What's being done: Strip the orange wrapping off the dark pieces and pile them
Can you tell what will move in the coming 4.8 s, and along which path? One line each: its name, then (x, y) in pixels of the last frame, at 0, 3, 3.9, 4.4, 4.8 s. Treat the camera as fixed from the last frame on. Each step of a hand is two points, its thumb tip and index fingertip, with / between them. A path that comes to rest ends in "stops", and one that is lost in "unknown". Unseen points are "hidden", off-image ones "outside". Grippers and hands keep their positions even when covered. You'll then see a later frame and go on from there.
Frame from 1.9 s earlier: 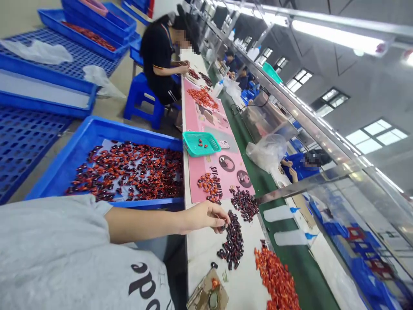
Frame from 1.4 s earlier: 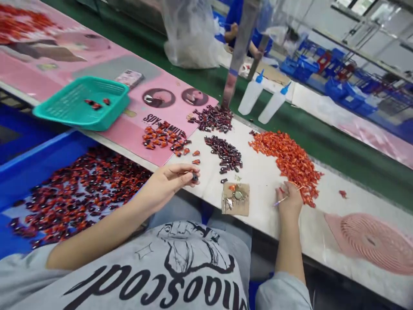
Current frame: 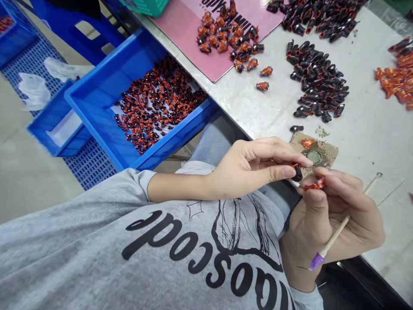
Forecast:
wooden applicator stick with purple end: (342, 226) hidden hidden (342, 225) (368, 222)
small dark plastic piece: (297, 173) hidden (330, 198) (313, 195) (250, 66)
small orange plastic piece: (314, 184) hidden (346, 200) (328, 194) (255, 60)

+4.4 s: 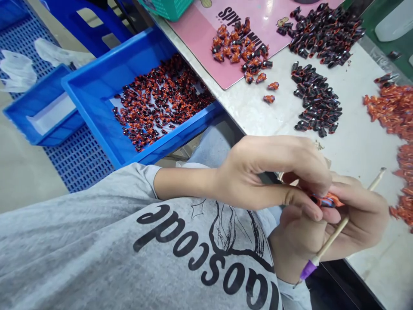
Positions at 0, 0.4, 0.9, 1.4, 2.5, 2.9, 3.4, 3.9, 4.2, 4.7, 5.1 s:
wooden applicator stick with purple end: (342, 226) (356, 227) (367, 241) (343, 207) (357, 215) (362, 220) (349, 216) (374, 235) (385, 240) (380, 245) outside
small dark plastic piece: (318, 201) (260, 81) hidden hidden hidden hidden hidden hidden hidden hidden hidden
small orange plastic piece: (331, 200) (266, 77) hidden hidden hidden hidden hidden hidden hidden hidden hidden
small dark plastic piece: hidden hidden hidden hidden (287, 165) (292, 170) (296, 168) (294, 181) (301, 187) (302, 188) (290, 183)
left hand: (352, 216)/(318, 198) (271, 90)/(263, 89) (293, 124)/(299, 114) (304, 122)/(300, 126) (295, 168)/(296, 160) (303, 175)/(298, 164) (308, 170)/(302, 160) (306, 190)/(307, 173) (312, 200)/(313, 181) (314, 201)/(311, 182) (301, 187)/(295, 174)
right hand: (322, 201)/(326, 179) (366, 205)/(334, 178) outside/(355, 205) (327, 181)/(325, 177) (331, 180)/(317, 180) (346, 187)/(328, 183) (328, 187)/(314, 182) (328, 198)/(312, 194) (377, 219)/(336, 201) (357, 216)/(331, 198) outside

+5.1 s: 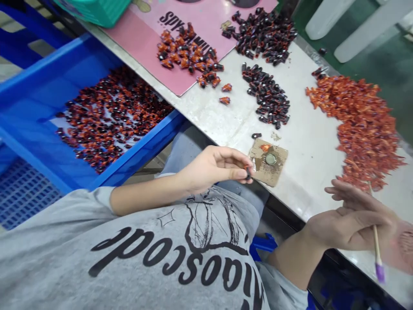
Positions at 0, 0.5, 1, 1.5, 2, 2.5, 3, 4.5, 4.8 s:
wooden applicator stick with purple end: (376, 234) (339, 199) (399, 222) (388, 238) (326, 223) (292, 223) (297, 212) (345, 214) (306, 200)
small dark plastic piece: (248, 174) (266, 184) (368, 203) (386, 189) (301, 184) (272, 196) (273, 184) hidden hidden
small orange plastic piece: hidden hidden (357, 190) (376, 187) (306, 188) (275, 200) (277, 187) (213, 88) hidden
left hand: (255, 176)/(252, 165) (279, 187)/(265, 174) (391, 211)/(354, 188) outside/(375, 175) (313, 195)/(305, 179) (287, 197)/(272, 200) (294, 188)/(273, 176) (218, 92)/(214, 83) (257, 133)/(259, 131)
right hand: (389, 215)/(355, 189) (337, 177)/(334, 176) (362, 192)/(366, 193) (361, 192)/(382, 187) (286, 192)/(313, 184) (264, 191)/(272, 199) (268, 192)/(282, 179) (372, 225)/(360, 192) (308, 177)/(289, 171)

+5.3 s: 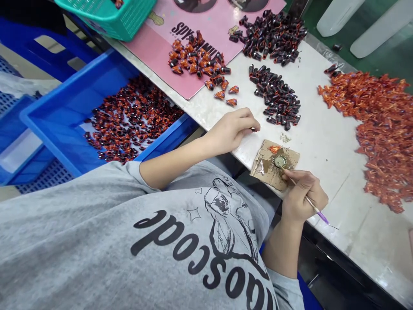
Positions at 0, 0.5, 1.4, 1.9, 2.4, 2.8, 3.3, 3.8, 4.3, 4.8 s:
wooden applicator stick with purple end: (306, 197) (316, 197) (312, 207) (336, 221) (343, 221) (343, 219) (403, 270) (360, 186) (327, 213) (334, 230)
small dark plastic piece: (254, 129) (262, 142) (270, 165) (269, 179) (274, 187) (274, 187) (263, 161) (246, 144) (287, 171) (304, 193)
small orange plastic piece: hidden hidden hidden hidden hidden hidden hidden hidden (297, 181) (318, 187)
left hand: (248, 129)/(259, 132) (268, 146)/(271, 141) (275, 162)/(278, 156) (281, 181)/(282, 172) (283, 191)/(286, 181) (284, 194)/(285, 180) (274, 161)/(268, 151) (258, 139)/(250, 137) (305, 170)/(300, 163) (314, 202)/(316, 189)
right hand: (310, 174)/(285, 173) (300, 169)/(301, 170) (287, 182)/(287, 177) (298, 191)/(289, 191) (327, 203)/(311, 196) (319, 195)/(305, 192) outside/(400, 216) (372, 161)/(374, 169) (301, 190)/(304, 187) (311, 190)/(324, 186)

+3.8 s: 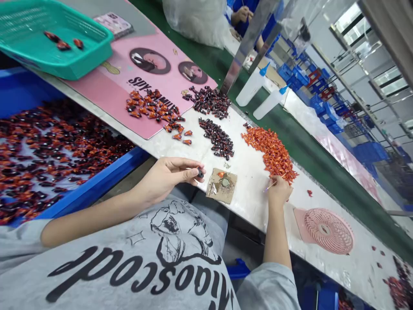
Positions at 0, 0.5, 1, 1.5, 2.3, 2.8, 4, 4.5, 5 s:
wooden applicator stick with purple end: (268, 186) (247, 204) (251, 213) (258, 222) (249, 221) (250, 220) (242, 217) stops
small dark plastic piece: (199, 174) (224, 186) (233, 196) (241, 197) (242, 203) (242, 203) (235, 209) stops
small orange plastic piece: hidden (232, 191) (243, 192) (252, 206) (245, 204) (245, 205) (240, 209) stops
left hand: (206, 171)/(202, 167) (231, 184)/(230, 180) (237, 199)/(238, 192) (243, 201)/(246, 195) (244, 204)/(244, 202) (244, 204)/(242, 204) (232, 210)/(228, 218) (231, 209)/(233, 220) (234, 211)/(228, 217)
right hand: (270, 171)/(272, 175) (235, 195)/(236, 193) (240, 194)/(245, 190) (249, 207)/(253, 206) (237, 203)/(243, 201) (238, 203)/(243, 204) (238, 210)/(229, 209) (239, 211)/(229, 208) (240, 215)/(232, 206)

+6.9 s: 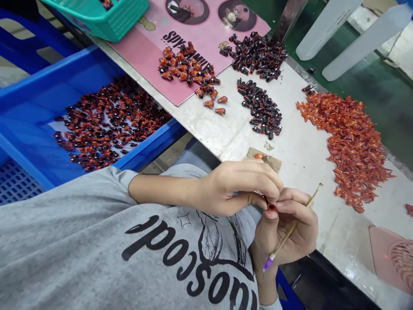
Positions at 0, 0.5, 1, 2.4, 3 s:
wooden applicator stick with purple end: (292, 227) (278, 219) (246, 165) (274, 208) (295, 217)
small dark plastic piece: (272, 207) (255, 201) (227, 156) (236, 154) hidden
small orange plastic piece: (274, 205) (257, 199) (228, 155) (240, 155) hidden
left hand: (272, 203)/(269, 208) (253, 189)/(252, 204) (219, 145)/(225, 158) (235, 151)/(248, 155) (254, 121)/(257, 124)
right hand: (267, 203)/(271, 205) (254, 196)/(254, 202) (227, 151)/(229, 159) (249, 185)/(256, 187) (302, 199)/(292, 183)

